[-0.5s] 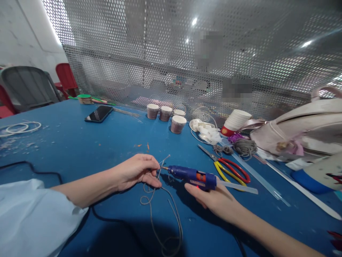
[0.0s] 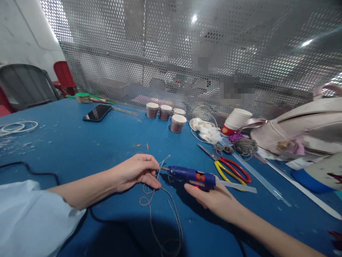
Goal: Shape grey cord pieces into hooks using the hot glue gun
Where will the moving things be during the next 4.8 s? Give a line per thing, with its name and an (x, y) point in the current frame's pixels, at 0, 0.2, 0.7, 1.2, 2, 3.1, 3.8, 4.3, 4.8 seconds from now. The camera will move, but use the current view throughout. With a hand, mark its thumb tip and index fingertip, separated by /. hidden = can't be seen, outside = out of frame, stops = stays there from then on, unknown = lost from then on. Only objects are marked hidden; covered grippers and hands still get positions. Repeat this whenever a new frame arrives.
blue hot glue gun: (194, 177) (195, 176) (196, 173) (193, 181) (193, 182) (198, 162) (191, 164) stops
right hand: (184, 184)/(199, 200) (184, 182)/(196, 199) (185, 181)/(198, 201) (183, 187)/(195, 197) (184, 188)/(191, 198) (188, 165)/(185, 171) (178, 190)/(177, 190) (154, 176)/(157, 180) (156, 176)/(159, 181)

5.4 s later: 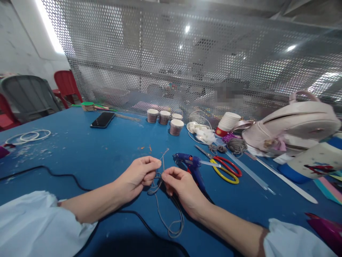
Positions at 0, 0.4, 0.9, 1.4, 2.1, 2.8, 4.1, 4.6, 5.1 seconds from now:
grey cord piece: (163, 193) (163, 192) (163, 193) (163, 193) (163, 193) (163, 194) (163, 193) (167, 193) (170, 195)
right hand: (161, 173)/(164, 178) (162, 173)/(164, 178) (161, 174)/(164, 178) (162, 173)/(164, 179) (162, 174)/(165, 179) (162, 174)/(165, 179) (162, 174)/(166, 181) (180, 188)/(188, 197) (185, 171)/(184, 165)

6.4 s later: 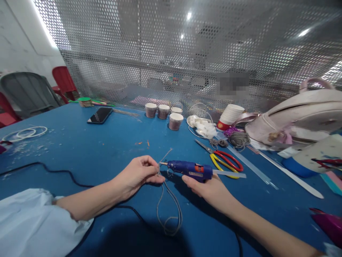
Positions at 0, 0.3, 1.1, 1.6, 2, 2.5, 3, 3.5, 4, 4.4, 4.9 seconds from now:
blue hot glue gun: (192, 170) (211, 154) (213, 157) (198, 175) (196, 176) (196, 175) (197, 177) (198, 174) stops
right hand: (183, 177)/(188, 186) (194, 159)/(194, 161) (195, 161)/(193, 167) (187, 180)/(195, 195) (186, 183)/(193, 194) (186, 184)/(195, 196) (185, 184)/(188, 191) stops

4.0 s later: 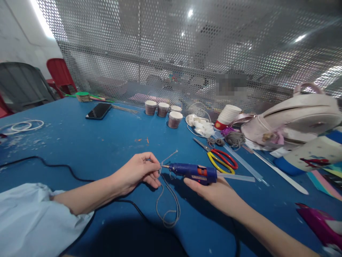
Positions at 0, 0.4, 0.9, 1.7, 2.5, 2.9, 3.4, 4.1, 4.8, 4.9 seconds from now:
blue hot glue gun: (196, 172) (197, 170) (195, 170) (193, 175) (193, 172) (192, 175) (193, 175) (195, 157) (193, 155) (193, 155)
grey cord piece: (166, 187) (166, 187) (166, 188) (166, 188) (166, 187) (167, 188) (166, 188) (166, 185) (172, 194) (172, 195)
left hand: (163, 166)/(158, 166) (163, 165)/(158, 166) (164, 166)/(158, 166) (164, 165)/(158, 165) (163, 165)/(158, 165) (163, 165)/(158, 165) (162, 164)/(158, 164) (157, 159)/(154, 158) (172, 174)/(163, 176) (173, 177)/(164, 178)
right hand: (184, 178)/(184, 183) (184, 176)/(185, 184) (184, 177)/(185, 185) (184, 180)/(186, 189) (184, 179)/(185, 189) (184, 180)/(184, 188) (184, 181)/(190, 191) (195, 163)/(196, 162) (186, 156)/(188, 170) (185, 159)/(190, 175)

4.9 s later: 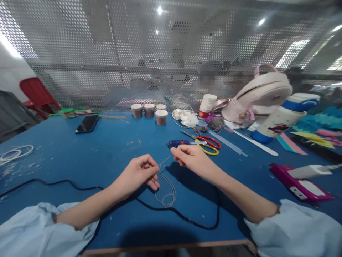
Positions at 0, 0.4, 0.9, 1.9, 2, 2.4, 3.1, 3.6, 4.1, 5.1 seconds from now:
grey cord piece: (166, 181) (168, 183) (168, 183) (169, 185) (168, 184) (168, 184) (167, 182) (166, 182) (165, 182) (155, 172)
left hand: (163, 166)/(157, 169) (166, 170)/(158, 172) (166, 172)/(158, 173) (166, 177)/(160, 178) (166, 178)/(160, 178) (165, 178)/(160, 177) (164, 177)/(158, 178) (163, 181)/(157, 181) (161, 177)/(156, 181) (148, 156)/(144, 159)
right hand: (171, 149)/(178, 161) (171, 155)/(176, 161) (173, 156)/(176, 161) (174, 160)/(181, 169) (175, 161)/(180, 167) (177, 162)/(177, 165) (177, 161)/(175, 162) (177, 160)/(175, 161) (178, 158)/(177, 158) (181, 152)/(178, 149)

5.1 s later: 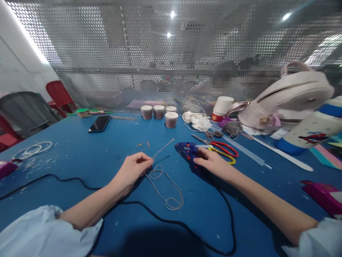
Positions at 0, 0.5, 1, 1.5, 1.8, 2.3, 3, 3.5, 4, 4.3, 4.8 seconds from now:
blue hot glue gun: (189, 151) (190, 165) (188, 167) (190, 168) (192, 166) (191, 165) (191, 166) (192, 168) (193, 167) (193, 168) (192, 171)
left hand: (157, 160)/(152, 163) (157, 161)/(154, 164) (159, 164)/(156, 167) (159, 162)/(155, 166) (159, 161)/(155, 166) (159, 161)/(156, 168) stops
right hand: (192, 158)/(188, 155) (188, 174)/(186, 177) (181, 172)/(184, 174) (182, 173)/(186, 176) (184, 172)/(187, 173) (183, 171)/(185, 172) (182, 172)/(185, 174) (183, 174)/(188, 177) (183, 174)/(188, 176) (184, 174)/(189, 177) (184, 176)/(191, 180)

